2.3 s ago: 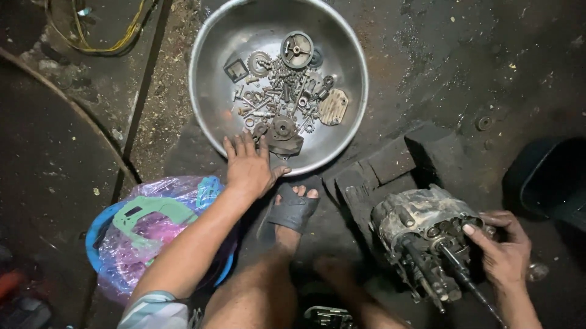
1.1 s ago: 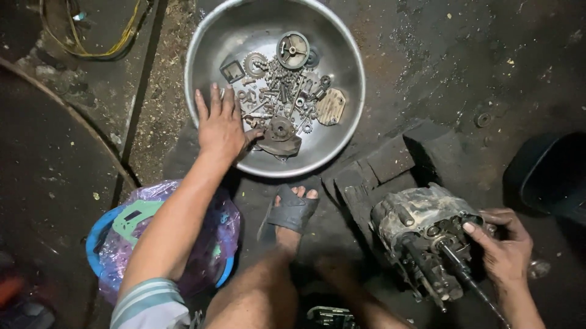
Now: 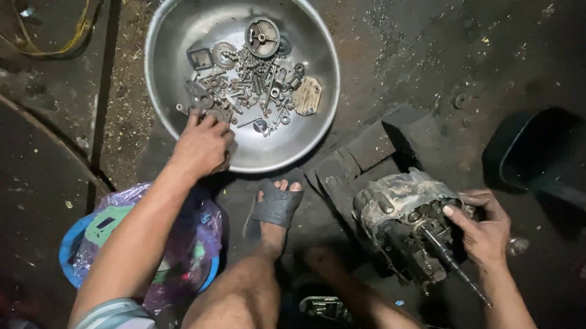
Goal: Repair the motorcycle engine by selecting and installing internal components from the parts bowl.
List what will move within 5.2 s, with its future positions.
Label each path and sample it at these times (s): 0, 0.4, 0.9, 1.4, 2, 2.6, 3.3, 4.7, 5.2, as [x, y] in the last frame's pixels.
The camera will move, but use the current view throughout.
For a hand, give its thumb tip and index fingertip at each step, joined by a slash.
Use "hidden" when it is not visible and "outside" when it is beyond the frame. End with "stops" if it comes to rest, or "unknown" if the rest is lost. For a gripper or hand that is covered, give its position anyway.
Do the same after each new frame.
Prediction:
dark timing chain: [249, 63] [249, 63] [249, 63] [249, 63] [249, 63] [249, 63] [249, 63] [217, 42] [185, 49]
round spoked metal cover: [262, 37] [262, 37] [262, 37] [262, 37] [262, 37] [262, 37] [262, 37] [262, 37] [226, 33]
left hand: [234, 151]/[230, 140] [243, 144]/[231, 139] [257, 138]/[257, 136] [289, 138]/[288, 111] [258, 124]/[272, 109] [259, 121]/[263, 108] [278, 128]/[270, 102] [190, 65]/[192, 57] [111, 48]/[112, 49]

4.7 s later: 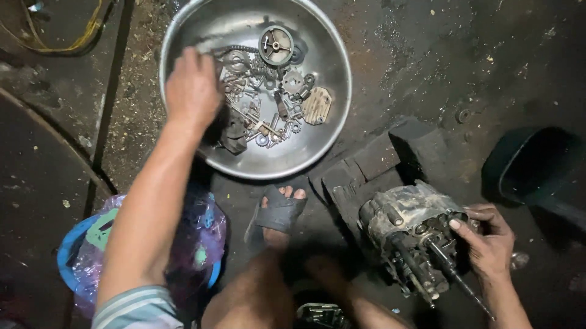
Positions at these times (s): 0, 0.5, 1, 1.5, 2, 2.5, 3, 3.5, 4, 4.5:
beige finned cover: [317, 106] [317, 106] [317, 106] [317, 106] [317, 106] [317, 106] [244, 43] [253, 21] [274, 32] [274, 32]
dark timing chain: [236, 49] [206, 55] [230, 69] [207, 87] stops
round spoked metal cover: [276, 46] [244, 40] [241, 49] [241, 49] [200, 49] [217, 59] stops
black rubber roller: [297, 54] [297, 54] [297, 54] [297, 54] [257, 26] [280, 60] stops
small silver drive sprocket: [293, 82] [293, 82] [293, 82] [267, 63] [242, 44] [257, 54] stops
left hand: [205, 70]/[208, 62] [130, 50]/[130, 50] [195, 93]/[192, 75] [267, 93]/[300, 73] [230, 70]/[234, 47] [285, 105]/[313, 85] [262, 64]/[237, 18] [264, 30]/[231, 20] [269, 101]/[265, 99] [241, 142]/[249, 138]

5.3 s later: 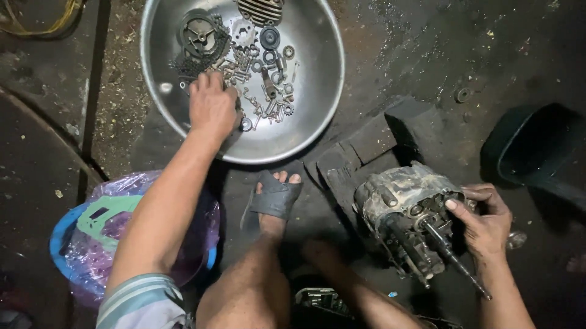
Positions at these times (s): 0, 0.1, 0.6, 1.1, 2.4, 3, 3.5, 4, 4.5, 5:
left hand: [230, 109]/[229, 102] [225, 107]/[225, 101] [228, 105]/[225, 101] [226, 105]/[226, 99] [267, 83]/[254, 80] [311, 122]/[314, 94] [311, 107]/[304, 79] [304, 97]/[292, 69] [298, 93]/[291, 66] [327, 123]/[308, 104]

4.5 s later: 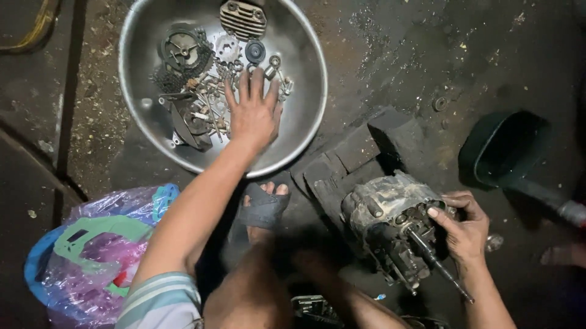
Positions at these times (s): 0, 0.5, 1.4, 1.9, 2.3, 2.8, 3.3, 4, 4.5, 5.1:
small round oil seal: [233, 135] [233, 135] [233, 135] [233, 135] [237, 132] [255, 138] hidden hidden [262, 132] hidden
left hand: [282, 107]/[275, 80] [312, 137]/[293, 117] [296, 159]/[267, 131] [297, 167]/[275, 139] [276, 162]/[255, 136] [295, 178]/[271, 143] [290, 148]/[267, 122] [300, 150]/[286, 118] [297, 168]/[282, 144] [292, 158]/[279, 131]

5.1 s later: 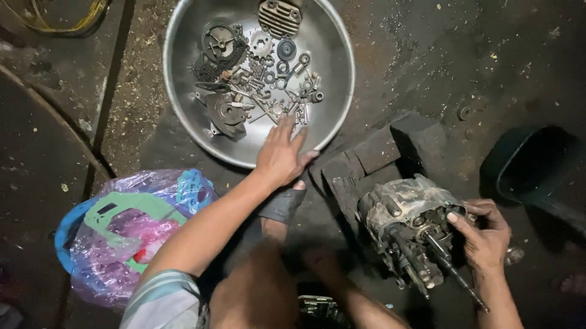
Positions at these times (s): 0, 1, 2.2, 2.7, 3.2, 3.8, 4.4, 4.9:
dark oil pump housing: [226, 115] [258, 119] [298, 105] stops
left hand: [314, 153]/[303, 126] [323, 129]/[317, 130] [306, 156]/[291, 132] [295, 126]/[274, 102] [292, 136]/[265, 112] [290, 118]/[274, 92] [291, 133]/[269, 103] [275, 142]/[252, 114]

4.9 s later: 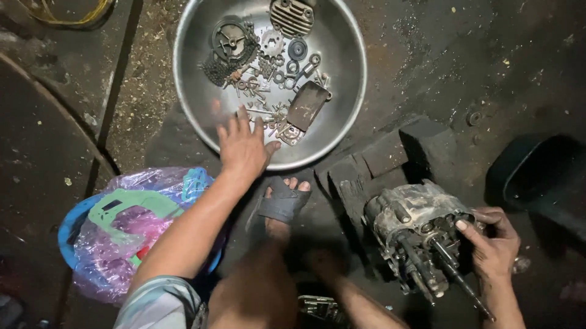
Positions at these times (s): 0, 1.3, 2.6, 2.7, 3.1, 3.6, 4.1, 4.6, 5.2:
dark timing chain: [218, 70] [218, 70] [218, 70] [218, 70] [218, 70] [232, 73] [223, 75] [185, 31] hidden
round spoked metal cover: [231, 41] [231, 41] hidden hidden [213, 63] [250, 11] stops
left hand: [282, 142]/[260, 114] [281, 128]/[259, 100] [218, 59]/[227, 30] [207, 78]/[216, 62] [206, 72]/[205, 55] [222, 46]/[219, 61] [204, 70]/[188, 51] [188, 21]/[182, 2] [251, 68]/[261, 52]

